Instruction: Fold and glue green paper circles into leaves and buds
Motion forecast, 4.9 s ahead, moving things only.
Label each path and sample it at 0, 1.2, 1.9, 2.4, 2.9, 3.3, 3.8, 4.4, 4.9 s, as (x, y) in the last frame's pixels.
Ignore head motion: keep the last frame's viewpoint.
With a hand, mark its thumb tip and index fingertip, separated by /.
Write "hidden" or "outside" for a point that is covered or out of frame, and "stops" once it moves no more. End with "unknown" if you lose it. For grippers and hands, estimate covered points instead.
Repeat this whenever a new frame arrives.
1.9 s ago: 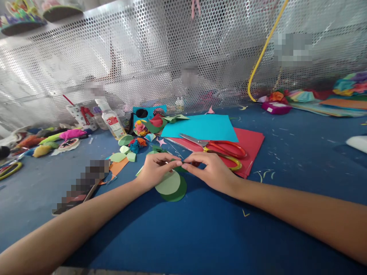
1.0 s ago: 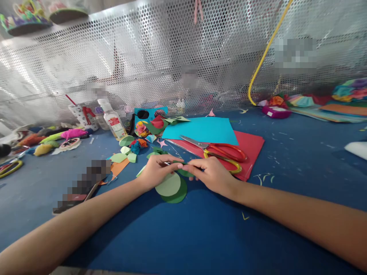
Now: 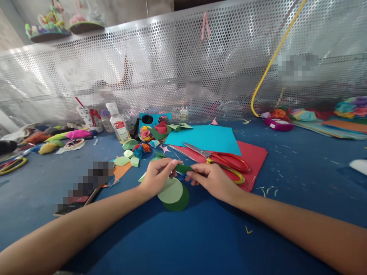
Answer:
dark green folded paper leaf: (183, 169) (184, 167) (160, 160) (154, 161) stops
light green paper circle: (170, 191) (170, 191) (170, 191) (172, 193) (174, 194) (177, 182) (184, 167) (181, 167) (185, 170)
left hand: (177, 161)/(184, 164) (180, 164)/(182, 159) (160, 150)/(162, 145) (183, 192)/(195, 193) (176, 166)/(183, 167) (177, 165)/(183, 167) (184, 171)/(184, 166) (185, 176)/(182, 160) (186, 171)/(184, 166)
right hand: (189, 172)/(184, 174) (189, 170)/(188, 171) (185, 184)/(182, 183) (182, 212)/(176, 193) (184, 197)/(181, 200) (191, 179)/(187, 179) (196, 165)/(196, 166) (190, 169)/(195, 176) (192, 168)/(194, 167)

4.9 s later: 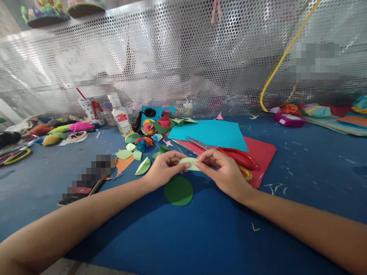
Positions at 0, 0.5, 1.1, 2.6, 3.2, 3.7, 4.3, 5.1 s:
light green paper circle: (189, 164) (191, 165) (191, 166) (190, 157) (186, 161) (186, 166) (185, 171) (183, 180)
left hand: (190, 165)/(188, 161) (190, 164)/(192, 166) (192, 173)/(191, 171) (183, 154)/(186, 157) (183, 157)/(187, 157) (182, 156)/(184, 154) (185, 184)/(189, 182) (175, 196)/(184, 193)
right hand: (197, 162)/(199, 162) (197, 162)/(199, 161) (194, 168)/(195, 160) (201, 154)/(199, 151) (197, 163)/(191, 157) (197, 172)/(192, 173) (196, 174)/(189, 176) (191, 190)/(189, 192)

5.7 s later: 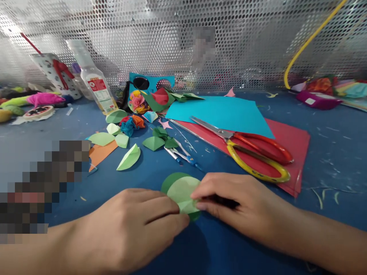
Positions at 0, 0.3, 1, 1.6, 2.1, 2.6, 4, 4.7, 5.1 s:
left hand: (178, 225)/(189, 223) (178, 222)/(184, 222) (170, 226)/(183, 221) (179, 229)/(190, 223) unknown
right hand: (200, 205)/(191, 202) (202, 203)/(191, 207) (202, 210)/(193, 214) (206, 215)/(220, 227) (203, 211)/(202, 206) (204, 210)/(191, 204) (196, 196)/(197, 196) (202, 222)/(207, 228) (210, 210)/(233, 229)

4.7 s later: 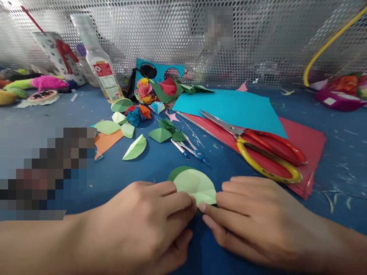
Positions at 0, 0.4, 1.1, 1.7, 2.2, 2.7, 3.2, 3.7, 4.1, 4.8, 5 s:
light green paper circle: (195, 189) (195, 190) (185, 201) (197, 159) (199, 167) (213, 183) (224, 166) (226, 170) (225, 177) (231, 155) (276, 120)
left hand: (190, 229)/(194, 219) (182, 222)/(187, 232) (184, 184)/(191, 168) (225, 164)/(212, 159) (210, 162)/(217, 151) (226, 175)/(222, 154) (236, 185)/(229, 160) (237, 188)/(229, 171) (231, 194)/(224, 189) (239, 180)/(226, 159) (222, 166)/(212, 145)
right hand: (210, 215)/(213, 221) (218, 205)/(239, 224) (201, 217)/(193, 220) (220, 180)/(215, 175) (228, 178)/(207, 167) (242, 198)/(228, 197) (236, 177)/(245, 168) (235, 177)/(240, 159) (234, 180)/(238, 162) (243, 172)/(240, 117) (283, 136)/(286, 103)

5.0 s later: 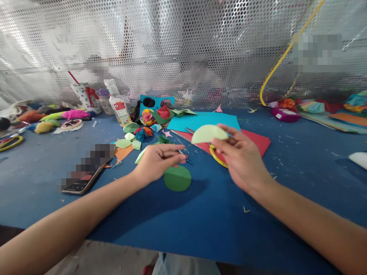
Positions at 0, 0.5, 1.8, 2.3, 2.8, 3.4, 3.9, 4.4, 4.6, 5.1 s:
light green paper circle: (209, 134) (195, 152) (189, 163) (188, 163) (193, 159) (190, 157) (190, 160) (189, 163) (191, 164) (188, 167)
left hand: (186, 155)/(186, 148) (191, 166)/(193, 166) (187, 160)/(193, 162) (188, 163)/(189, 153) (190, 168)/(190, 164) (185, 156)/(187, 153) (182, 157)/(184, 153) (186, 163)/(189, 153) (186, 165)/(190, 154) (187, 167)/(193, 155)
right hand: (210, 141)/(214, 127) (197, 155)/(202, 132) (201, 167)/(194, 168) (201, 172)/(193, 170) (198, 161)/(202, 160) (201, 161)/(199, 158) (197, 158)/(199, 153) (199, 163)/(197, 163) (199, 163)/(197, 162) (199, 167)/(192, 167)

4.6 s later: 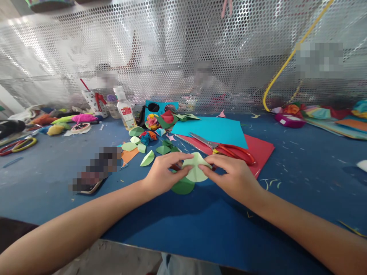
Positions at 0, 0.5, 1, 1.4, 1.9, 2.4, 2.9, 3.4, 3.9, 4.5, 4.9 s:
light green paper circle: (196, 167) (193, 170) (193, 176) (197, 182) (197, 184) (196, 187) (191, 174) (192, 171) (193, 172) (194, 174) (196, 177)
left hand: (191, 167)/(195, 157) (192, 170)/(197, 159) (195, 174)/(194, 165) (195, 176)/(199, 165) (196, 178)/(203, 166) (196, 181)/(201, 167) (195, 166)/(199, 167) (193, 162)/(197, 160) (198, 168)/(198, 167) stops
right hand: (204, 166)/(201, 165) (203, 170)/(197, 169) (202, 170)/(200, 169) (198, 174)/(197, 167) (198, 175)/(196, 171) (200, 175)/(196, 176) (202, 163)/(195, 165) (196, 171)/(190, 168) (198, 171)/(196, 175) (197, 173)/(196, 176) (199, 173)/(200, 182)

